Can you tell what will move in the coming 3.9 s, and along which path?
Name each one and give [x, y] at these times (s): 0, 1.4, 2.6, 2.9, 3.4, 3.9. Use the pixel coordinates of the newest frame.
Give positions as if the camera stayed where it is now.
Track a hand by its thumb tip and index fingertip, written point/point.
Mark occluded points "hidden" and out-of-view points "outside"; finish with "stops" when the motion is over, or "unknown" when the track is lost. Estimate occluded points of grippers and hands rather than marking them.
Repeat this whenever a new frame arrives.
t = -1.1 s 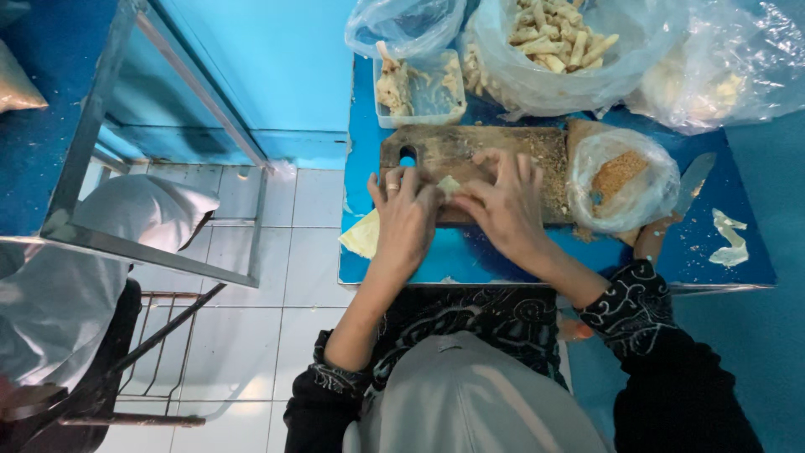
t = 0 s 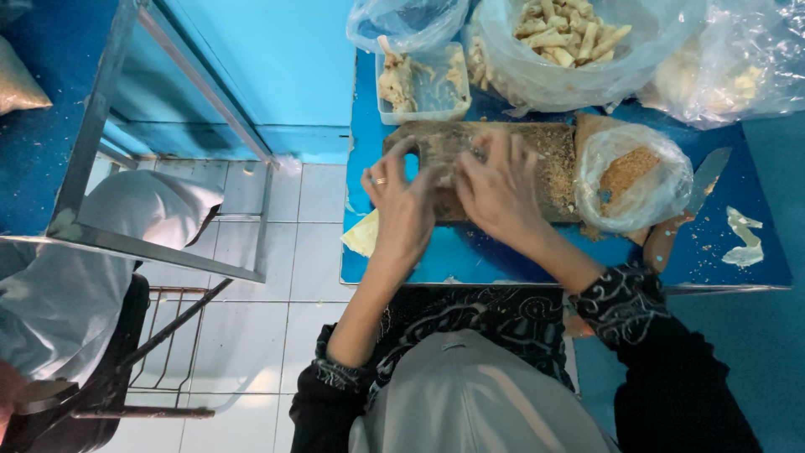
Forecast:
stack of pale yellow pastry wrappers: [362, 235] [426, 218] [493, 220] [475, 217] [465, 227] [401, 222]
left hand: [431, 187]/[436, 160] [415, 216]/[400, 189] [471, 223]/[474, 205] [446, 220]/[455, 213] [450, 228]/[456, 218] [464, 229]/[458, 208]
right hand: [456, 179]/[464, 171] [425, 223]/[422, 166] [504, 216]/[512, 165] [487, 218]/[514, 182] [481, 226]/[491, 207] [527, 212]/[541, 185]

